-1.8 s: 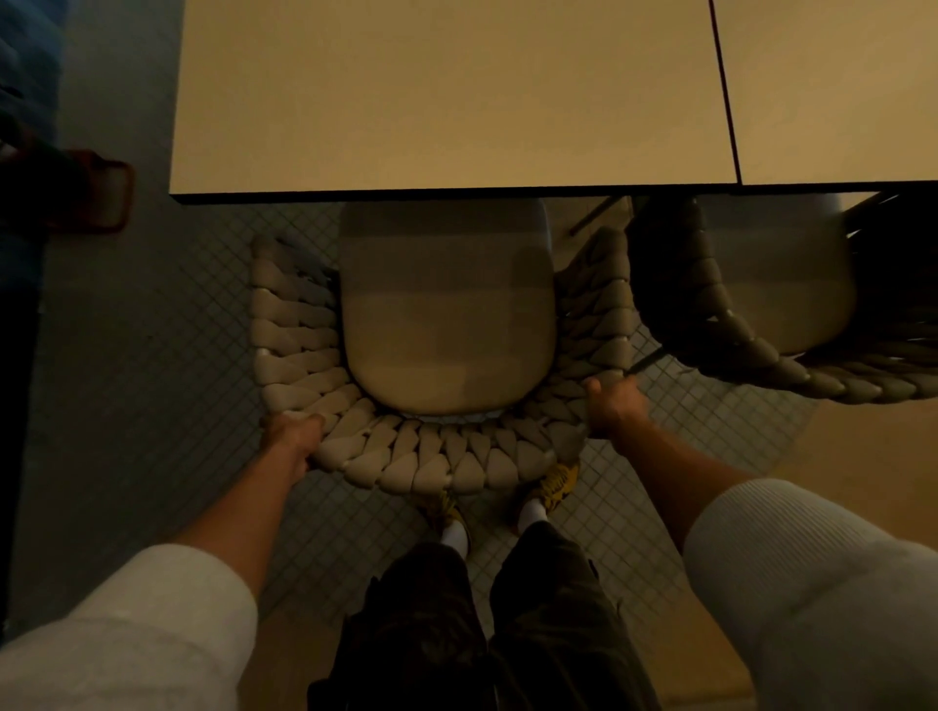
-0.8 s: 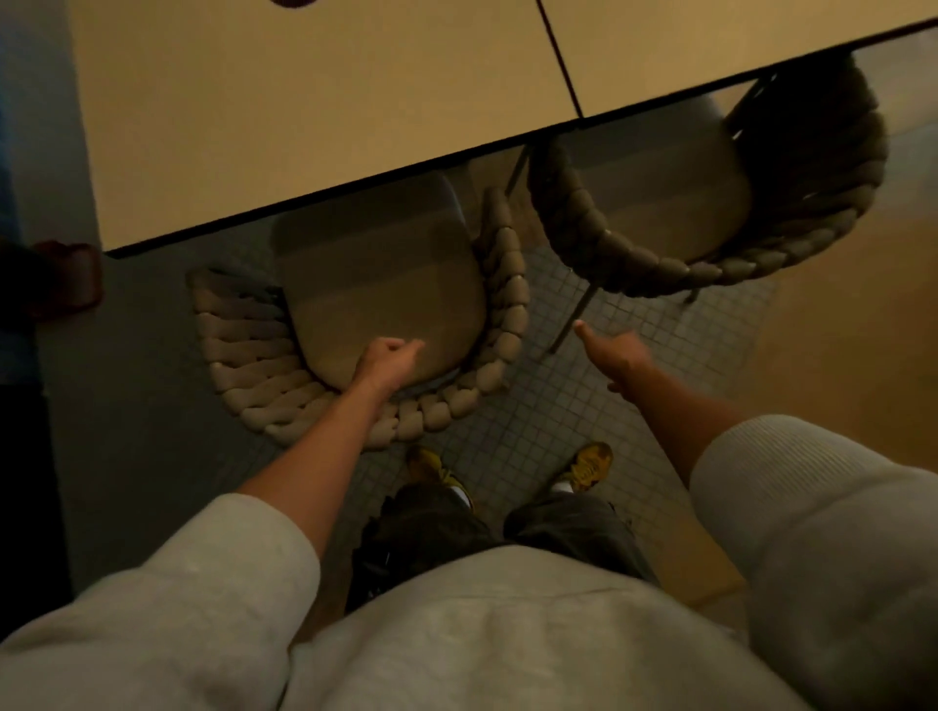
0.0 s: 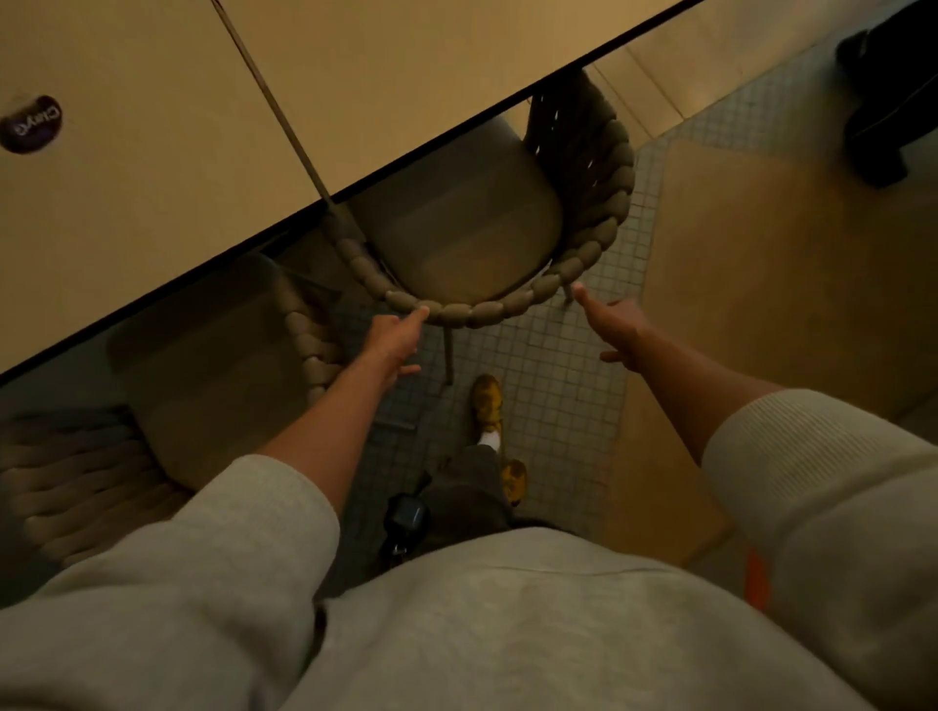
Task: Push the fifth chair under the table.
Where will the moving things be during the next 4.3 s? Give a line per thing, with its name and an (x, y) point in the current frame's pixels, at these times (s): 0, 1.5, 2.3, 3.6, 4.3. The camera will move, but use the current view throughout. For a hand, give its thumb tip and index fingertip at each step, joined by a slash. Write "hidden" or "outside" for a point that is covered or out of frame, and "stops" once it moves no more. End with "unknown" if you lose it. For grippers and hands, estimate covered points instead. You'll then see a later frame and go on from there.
woven grey armchair: (476, 220) (516, 233) (539, 229) stops
left hand: (426, 308)/(415, 322) (483, 321)/(447, 333) (496, 323)/(461, 331) (476, 336)/(454, 348) (475, 342)/(452, 355)
right hand: (575, 281)/(607, 308) (619, 157)/(639, 145) (654, 202)/(674, 187) (650, 221)/(662, 215) (648, 225)/(661, 213)

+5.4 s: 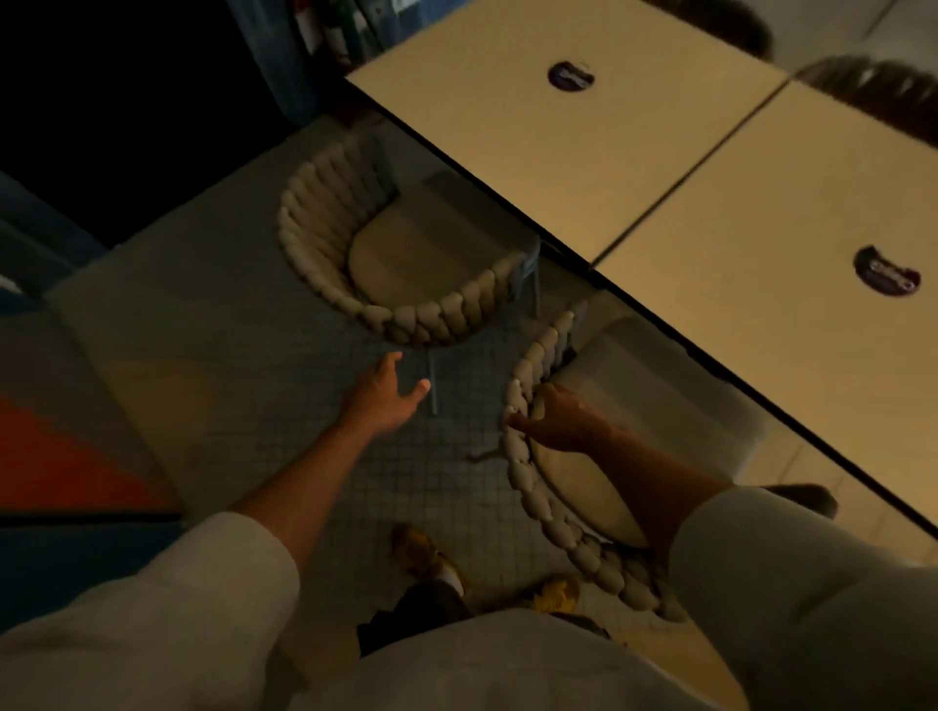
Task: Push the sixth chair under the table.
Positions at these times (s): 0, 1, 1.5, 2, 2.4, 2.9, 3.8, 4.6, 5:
left hand: (428, 382)/(395, 355) (127, 324)/(115, 324) (90, 158)/(75, 139) (115, 55)/(125, 48) (202, 16)/(214, 20) outside outside outside outside
right hand: (503, 413)/(534, 389) (204, 287)/(260, 268) (192, 159)/(243, 151) (212, 75)/(265, 81) (259, 57)/(305, 66) outside/(374, 14) outside outside outside

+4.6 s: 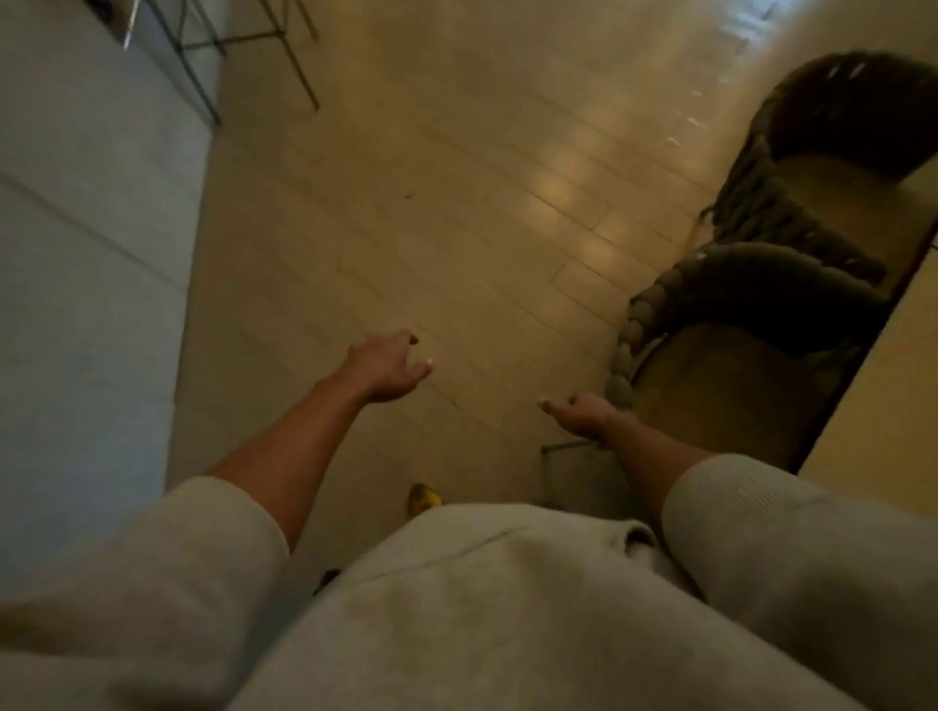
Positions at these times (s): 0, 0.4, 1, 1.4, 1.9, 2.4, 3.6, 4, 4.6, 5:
woven grey armchair: (740, 359) (740, 359) (740, 359) (740, 359) (735, 339) (726, 345) (704, 326) (696, 329) stops
left hand: (433, 362)/(413, 338) (495, 265)/(491, 246) (673, 220)/(678, 214) (713, 242)/(731, 245) (731, 275)/(733, 263) (718, 273)/(731, 264) (687, 253)/(704, 239) (680, 250)/(705, 241) (691, 236)/(696, 229) (690, 213)/(687, 216)
right hand: (540, 397)/(575, 404) (604, 347)/(602, 394) (670, 380)/(622, 401) (674, 371)/(610, 393) (642, 388)/(608, 405) (634, 387)/(603, 403) (604, 343)/(585, 361) (597, 346)/(576, 367) (610, 313)/(583, 329) (611, 300)/(588, 318)

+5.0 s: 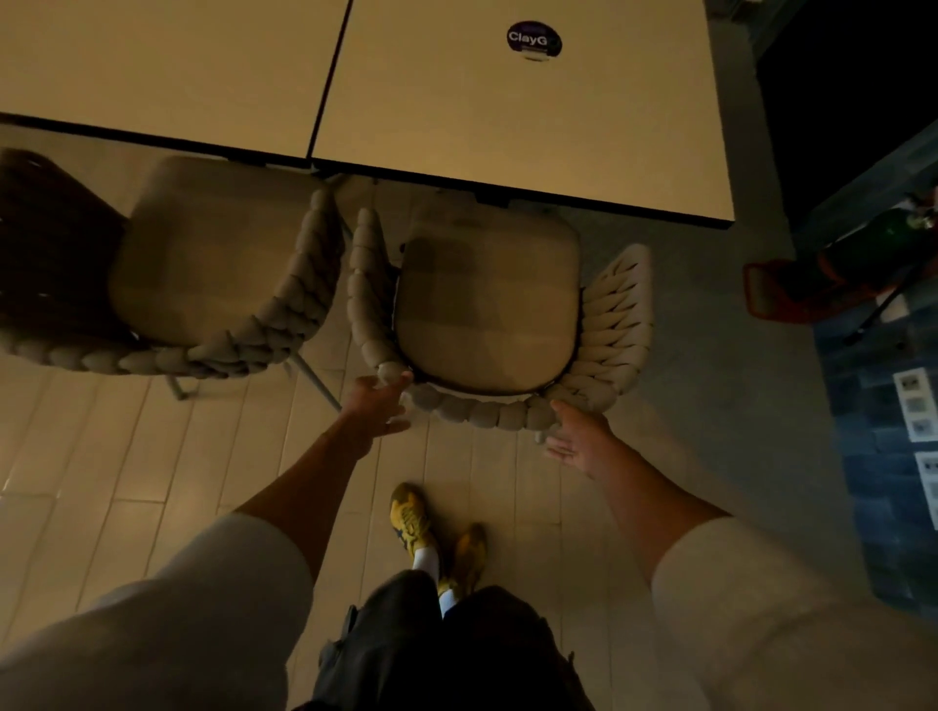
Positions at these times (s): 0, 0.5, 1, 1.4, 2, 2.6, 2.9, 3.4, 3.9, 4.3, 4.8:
woven grey armchair: (492, 320) (490, 318) (498, 323) (497, 315) (494, 312) (499, 312) (501, 308) (489, 301) stops
left hand: (413, 371)/(383, 378) (377, 298)/(346, 299) (387, 294)/(358, 294) (383, 305)/(358, 297) (384, 290)/(355, 287) (403, 298)/(362, 291) (420, 347)/(369, 314) (376, 396)/(343, 387) (214, 388)/(210, 381) (125, 347)/(115, 341) (55, 265)/(58, 272)
right hand: (547, 400)/(557, 416) (632, 334)/(664, 352) (634, 353)/(658, 362) (638, 333)/(662, 340) (633, 330)/(657, 338) (636, 338)/(665, 340) (595, 380)/(644, 376) (493, 396)/(538, 386) (332, 402)/(398, 402) (287, 359)/(356, 370) (235, 270)/(311, 288)

